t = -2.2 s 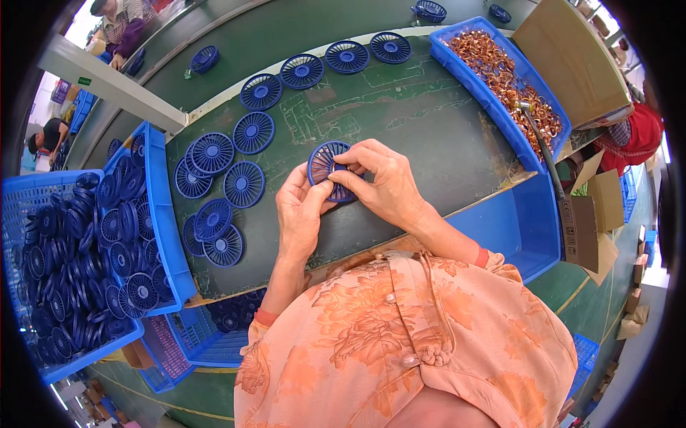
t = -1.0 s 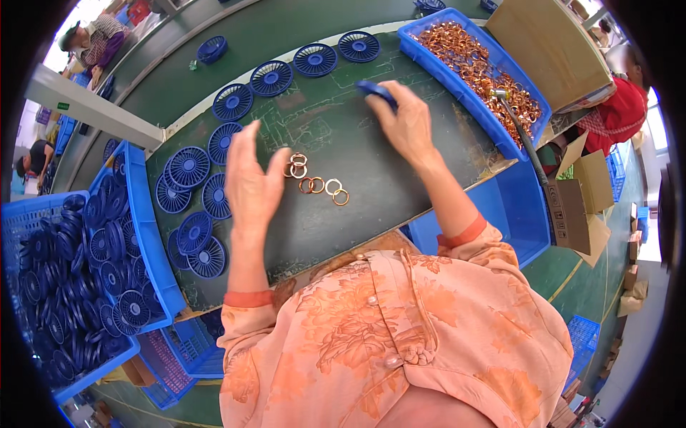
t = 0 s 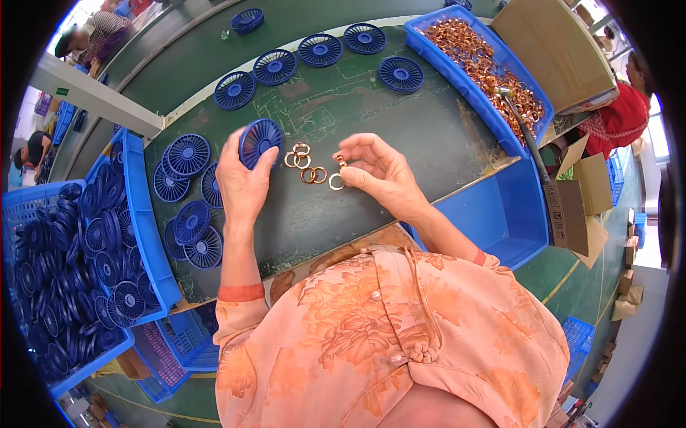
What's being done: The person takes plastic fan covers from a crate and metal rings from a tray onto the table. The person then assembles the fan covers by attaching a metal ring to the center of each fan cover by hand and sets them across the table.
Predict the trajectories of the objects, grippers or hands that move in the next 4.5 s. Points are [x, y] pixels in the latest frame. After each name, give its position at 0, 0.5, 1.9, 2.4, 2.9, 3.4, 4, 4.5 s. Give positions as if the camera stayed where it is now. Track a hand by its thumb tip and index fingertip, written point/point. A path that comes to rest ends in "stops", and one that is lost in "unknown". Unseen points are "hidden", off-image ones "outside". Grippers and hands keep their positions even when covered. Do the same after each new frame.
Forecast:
blue plastic fan cover: [260, 144] [291, 165] [309, 161] [345, 94] [349, 79] stops
blue plastic fan cover: [215, 186] [215, 186] [215, 186] [215, 186] [215, 186] [237, 180] [281, 174] [297, 170]
copper metal ring: [340, 159] [316, 159] [309, 158] hidden hidden hidden hidden hidden
copper metal ring: [337, 182] hidden hidden [340, 183] [368, 157] [322, 163] [299, 166] [298, 168]
left hand: [276, 149]/[259, 131] [269, 163]/[284, 158] [305, 159]/[305, 150] [347, 108]/[350, 90] [285, 154]/[267, 118] [247, 196]/[227, 163] [260, 170]/[278, 165] [284, 175]/[292, 164]
right hand: [345, 174]/[342, 162] [323, 167]/[317, 149] [316, 170]/[307, 154] [344, 193]/[347, 184] [373, 156]/[371, 153] [328, 163]/[314, 154] [302, 177]/[298, 158] [306, 176]/[304, 160]

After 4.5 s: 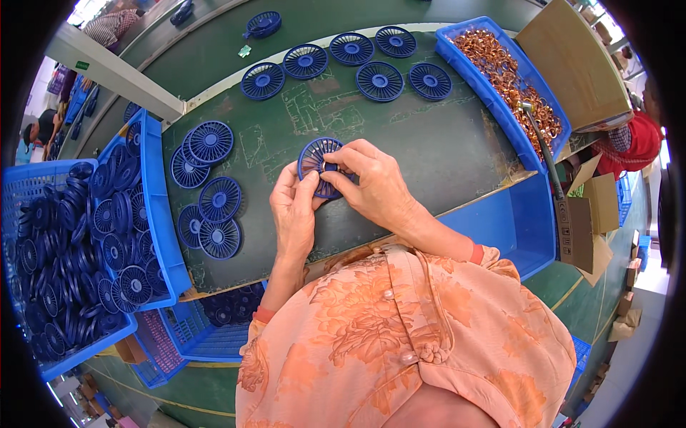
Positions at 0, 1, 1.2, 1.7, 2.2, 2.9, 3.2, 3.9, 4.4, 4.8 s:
blue plastic fan cover: [325, 168] [324, 98] stops
blue plastic fan cover: [211, 141] [211, 141] [211, 141] [216, 154] [301, 166] [330, 172] [335, 176] [384, 179] [470, 124] [471, 127]
copper metal ring: hidden [342, 175] [355, 178] [355, 172] [337, 171] [330, 172] [333, 173] [382, 182] hidden hidden
left hand: [310, 172]/[317, 161] [330, 112]/[325, 95] [322, 110]/[311, 88] [220, 162]/[200, 137] [291, 172]/[292, 162] [316, 174]/[323, 165] [319, 173]/[328, 165] [378, 178]/[376, 164] [224, 148]/[193, 132] [215, 154]/[188, 125]
right hand: [332, 174]/[331, 158] [349, 189]/[351, 177] [358, 189]/[363, 182] [360, 176]/[354, 169] [344, 178]/[335, 159] [340, 179]/[336, 162] [342, 182]/[340, 166] [380, 182]/[373, 169] [446, 135]/[456, 118] [347, 162]/[344, 152]

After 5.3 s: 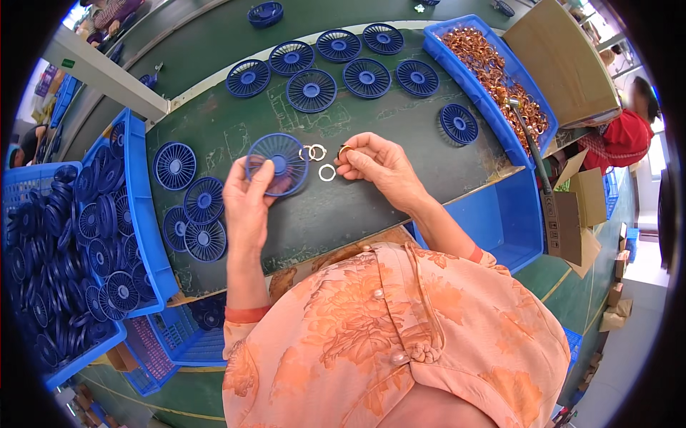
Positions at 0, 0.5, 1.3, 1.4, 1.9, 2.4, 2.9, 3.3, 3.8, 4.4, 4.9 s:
blue plastic fan cover: [277, 165] [308, 167] [316, 165] [318, 164] [324, 180] [361, 186] [394, 131] [408, 130] stops
blue plastic fan cover: [205, 200] [205, 200] [205, 200] [205, 200] [205, 200] [205, 200] [205, 200] [208, 196] [250, 196] [297, 186] [304, 180]
copper metal ring: [344, 153] [334, 161] [318, 163] [320, 162] [323, 176] [363, 187] hidden hidden hidden hidden hidden
left hand: [265, 163]/[264, 159] [288, 165]/[300, 160] [310, 178]/[308, 156] [313, 179]/[310, 156] [314, 186]/[320, 171] [358, 181]/[359, 174] [281, 172]/[259, 145] [224, 204]/[190, 179] [268, 207]/[240, 173] [267, 180]/[290, 176] [284, 186]/[293, 171]
right hand: [350, 151]/[342, 148] [339, 168]/[332, 156] [324, 174]/[322, 156] [326, 174]/[325, 155] [329, 187]/[324, 174] [363, 197]/[353, 153] [394, 142]/[391, 123] [337, 187]/[337, 171] [343, 174]/[338, 174] [334, 184]/[325, 171] [319, 184]/[316, 163]

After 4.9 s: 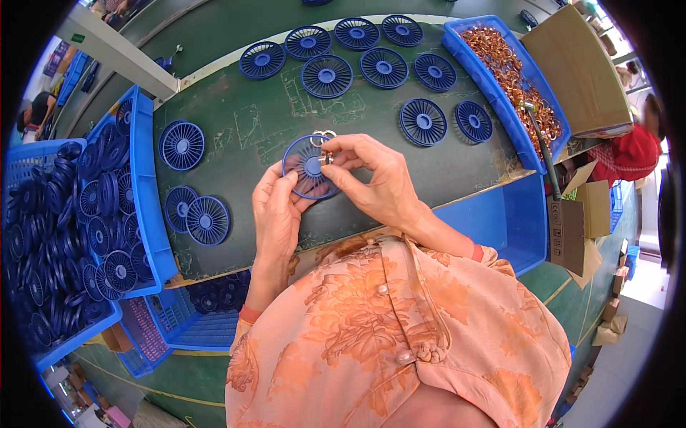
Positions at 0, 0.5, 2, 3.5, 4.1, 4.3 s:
blue plastic fan cover: [313, 166] [320, 164] [271, 105] stops
blue plastic fan cover: [181, 146] [181, 146] [181, 146] [323, 166] [366, 123] [363, 124]
copper metal ring: [329, 136] [329, 136] [356, 152] [321, 164] hidden hidden
left hand: [291, 170]/[302, 156] [313, 181]/[311, 155] [227, 131]/[199, 109] [309, 163]/[315, 158] [358, 140]/[361, 118] [364, 144]/[372, 125]
right hand: [328, 171]/[326, 149] [329, 174]/[328, 154] [360, 150]/[356, 151] [329, 174]/[328, 158] [373, 161]/[393, 115] [383, 165]/[391, 139]

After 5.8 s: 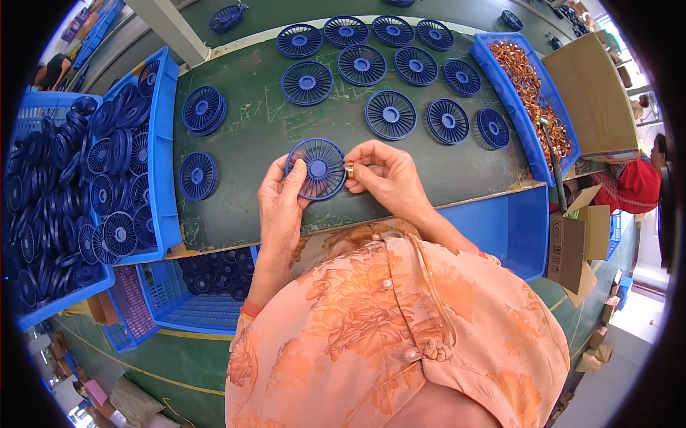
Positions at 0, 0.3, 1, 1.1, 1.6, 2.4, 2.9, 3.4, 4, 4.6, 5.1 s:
blue plastic fan cover: [316, 169] [319, 165] [330, 178] [333, 183] [352, 188] [364, 183] [369, 199] [335, 148] [332, 135] [338, 137] [338, 137]
copper metal ring: [349, 169] [332, 162] [335, 164] [341, 165] [370, 170] [409, 179] hidden hidden hidden hidden hidden
left hand: [300, 163]/[305, 155] [299, 162]/[311, 155] [309, 156]/[321, 158] [316, 156]/[327, 163] [348, 181]/[349, 162] [360, 186]/[355, 165] [365, 207]/[366, 184] [332, 163]/[326, 144] [328, 156]/[338, 134] [330, 175]/[321, 140] [335, 168]/[327, 134]
right hand: [350, 168]/[346, 158] [333, 175]/[332, 155] [337, 186]/[330, 172] [342, 192]/[333, 181] [354, 198]/[350, 176] [361, 178]/[359, 154] [354, 203]/[360, 190] [464, 96]/[470, 85] [543, 116]/[549, 121] [562, 102]/[563, 104] [394, 165]/[402, 157]

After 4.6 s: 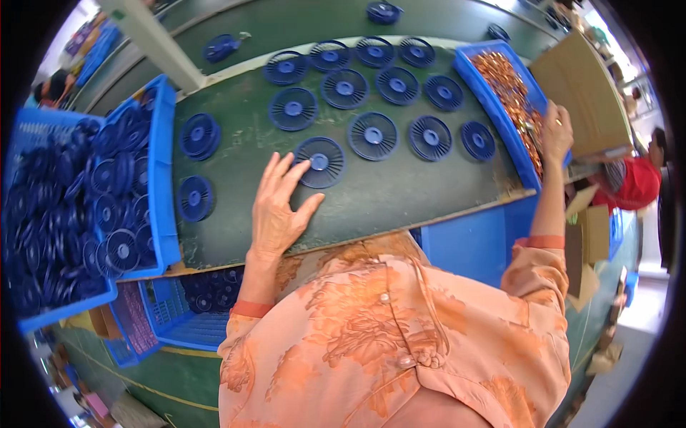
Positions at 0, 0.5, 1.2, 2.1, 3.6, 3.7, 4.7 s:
blue plastic fan cover: [197, 135] [197, 135] [197, 135] [205, 140] [319, 197] [318, 198] [242, 83]
copper metal ring: hidden hidden [413, 190] [365, 194] [316, 195] [316, 197] hidden
left hand: [318, 197]/[308, 164] [323, 190]/[314, 158] [319, 190]/[311, 159] [216, 150]/[207, 140] [305, 194]/[312, 187] [303, 194]/[311, 189] [254, 98]/[246, 79]
right hand: [548, 105]/[549, 108] [380, 184]/[387, 176] [409, 202]/[416, 191] [361, 191]/[360, 185] [328, 205]/[324, 190] [327, 205]/[323, 189] [445, 185]/[443, 176]

